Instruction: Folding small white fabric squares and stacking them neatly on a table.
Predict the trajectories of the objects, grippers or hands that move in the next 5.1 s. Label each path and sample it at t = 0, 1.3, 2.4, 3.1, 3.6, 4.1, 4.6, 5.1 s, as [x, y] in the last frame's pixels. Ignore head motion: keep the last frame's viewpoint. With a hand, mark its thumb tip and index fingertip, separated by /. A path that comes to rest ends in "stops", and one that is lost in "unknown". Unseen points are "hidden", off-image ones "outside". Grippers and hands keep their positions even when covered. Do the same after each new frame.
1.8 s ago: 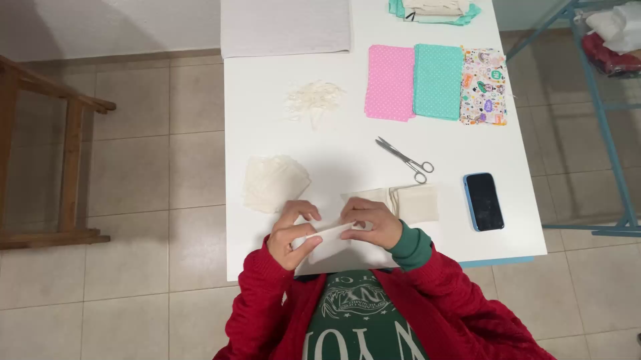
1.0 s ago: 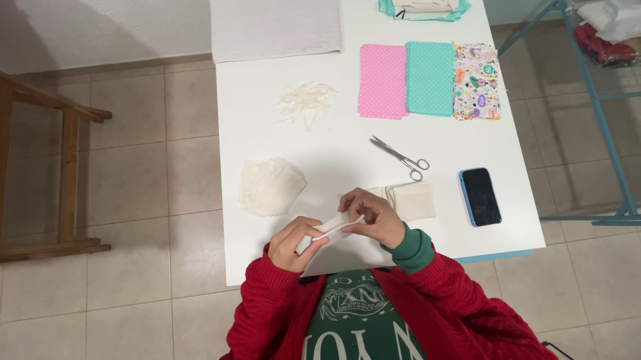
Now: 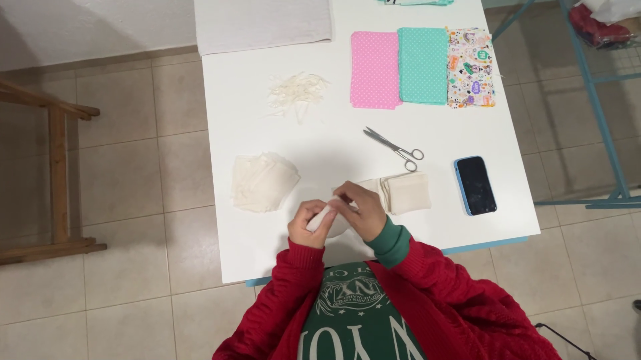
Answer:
white fabric square: [329, 218] [360, 201] [364, 189] stops
white fabric square: hidden hidden [274, 177] [304, 193] [303, 196] [329, 202] [323, 205] [328, 212]
left hand: [336, 211]/[325, 208] [358, 202]/[353, 204] [291, 182]/[287, 188] [308, 189]/[298, 163] [298, 184]/[292, 169] [317, 193]/[324, 193] [304, 205]/[316, 198] [298, 206]/[323, 199]
right hand: [330, 202]/[333, 195] [364, 194]/[362, 185] [318, 194]/[320, 192] [315, 194]/[312, 193] [309, 212]/[305, 204] [338, 179]/[336, 173] [336, 205]/[330, 191] [351, 199]/[339, 205]

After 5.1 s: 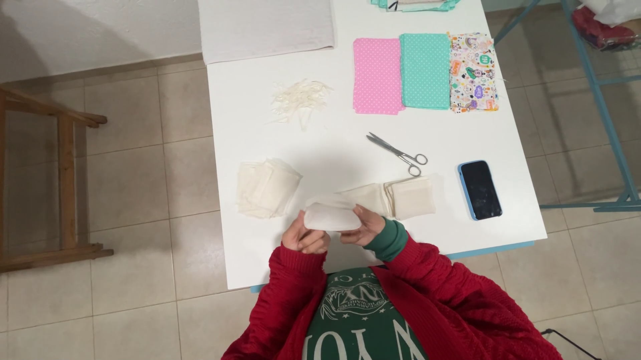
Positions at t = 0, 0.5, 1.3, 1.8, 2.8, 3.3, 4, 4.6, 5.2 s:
white fabric square: [332, 217] [328, 225] [324, 225] [322, 215] [322, 220] [321, 213] [340, 201] [376, 190] [355, 192]
left hand: [301, 211]/[326, 205] [305, 211]/[324, 229] [306, 204]/[294, 234] [333, 222]/[327, 210] [324, 220]/[318, 206] [303, 207]/[296, 208] [313, 205]/[305, 195] [347, 190]/[345, 185] [329, 193]/[322, 184]
right hand: [354, 204]/[342, 210] [346, 203]/[343, 224] [350, 215]/[352, 241] [344, 222]/[363, 227] [330, 221]/[332, 214] [331, 220]/[333, 214] [348, 193]/[354, 175] [377, 179]/[379, 175] [342, 204]/[346, 176]

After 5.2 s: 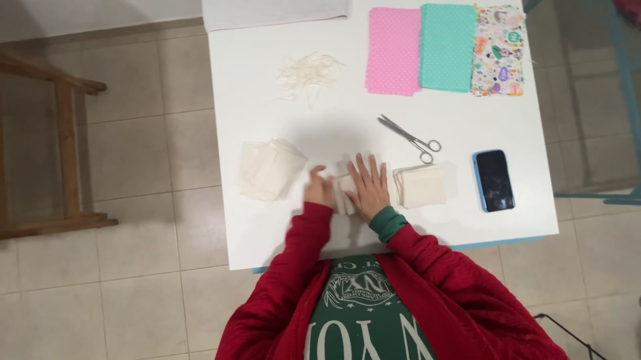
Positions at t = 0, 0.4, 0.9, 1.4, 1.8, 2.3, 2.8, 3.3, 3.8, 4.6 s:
white fabric square: hidden [271, 165] [313, 186] [322, 187] [324, 188] [312, 194] [325, 198] [324, 201] [329, 195] [323, 195]
left hand: [330, 178]/[323, 168] [272, 165]/[261, 161] [322, 189]/[317, 187] [317, 191]/[322, 188] [319, 193]/[300, 177] [322, 195]/[303, 195] [322, 183]/[321, 186] [301, 186]/[323, 196] [297, 203]/[304, 204] [299, 193]/[306, 181]
right hand: [343, 191]/[348, 161] [338, 189]/[346, 159] [314, 180]/[319, 175] [319, 197]/[329, 184] [329, 184]/[334, 182] [323, 210]/[313, 203] [337, 187]/[336, 174] [341, 194]/[336, 184] [351, 178]/[334, 204] [344, 198]/[348, 199]

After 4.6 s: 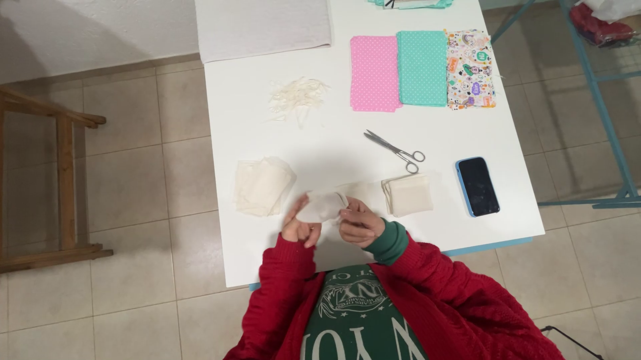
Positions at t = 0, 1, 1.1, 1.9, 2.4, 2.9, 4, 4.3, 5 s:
white fabric square: [322, 208] [321, 223] [325, 225] [322, 226] [343, 232] [355, 204] [370, 196] stops
left hand: [298, 208]/[304, 196] [332, 220]/[324, 209] [327, 218]/[323, 215] [298, 209]/[295, 205] [334, 225]/[326, 222] [342, 200]/[334, 200] [331, 210]/[320, 198] [283, 198]/[282, 194] [281, 185]/[282, 181]
right hand: [341, 210]/[345, 210] [335, 218]/[336, 212] [333, 218]/[334, 213] [339, 207]/[341, 202] [348, 220]/[342, 220] [362, 190]/[370, 189] [340, 206]/[335, 183] [338, 204]/[334, 182] [316, 197]/[321, 175]

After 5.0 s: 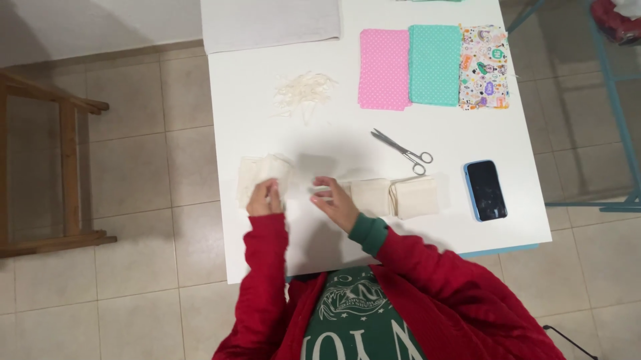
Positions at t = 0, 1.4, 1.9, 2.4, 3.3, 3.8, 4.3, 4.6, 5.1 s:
white fabric square: [273, 177] [283, 205] [317, 214] [307, 225] [316, 226] [318, 224] [307, 222] [317, 221] [318, 232]
left hand: [276, 186]/[277, 182] [281, 194]/[266, 180] [316, 234]/[310, 239] [276, 215]/[310, 221] [290, 221]/[314, 227] [293, 220]/[314, 215] [315, 225]/[313, 227] [311, 228]/[309, 233] [315, 229]/[308, 220]
right hand: [312, 198]/[317, 176] [283, 218]/[287, 224] [312, 198]/[309, 187] [321, 222]/[312, 212] [333, 208]/[321, 223] [344, 212]/[339, 209] [324, 230]/[327, 226] [330, 218]/[328, 205] [318, 227]/[318, 224]

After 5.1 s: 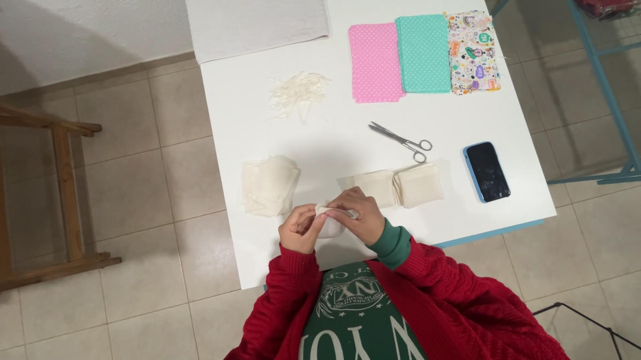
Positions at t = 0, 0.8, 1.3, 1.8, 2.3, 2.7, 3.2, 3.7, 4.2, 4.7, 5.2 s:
white fabric square: [329, 220] [316, 219] [314, 229] [319, 220] [329, 220] [344, 209] [369, 188] stops
white fabric square: hidden hidden hidden hidden hidden hidden hidden hidden [275, 175] [304, 194] [313, 188]
left hand: [326, 217]/[317, 209] [286, 211]/[293, 209] [294, 216]/[293, 212] [295, 220]/[297, 218] [333, 211]/[329, 211] [329, 206]/[331, 200] [365, 187]/[352, 180] [355, 207]/[342, 181] [285, 186]/[284, 185] [296, 188]/[297, 188] [325, 204]/[302, 173]
right hand: [329, 213]/[329, 210] [334, 200]/[334, 203] [335, 214]/[337, 214] [333, 203]/[335, 197] [332, 206]/[332, 199] [361, 184]/[357, 194] [385, 171]/[392, 173] [344, 190]/[349, 164] [340, 191]/[346, 159] [309, 178]/[318, 165] [317, 187]/[316, 176]

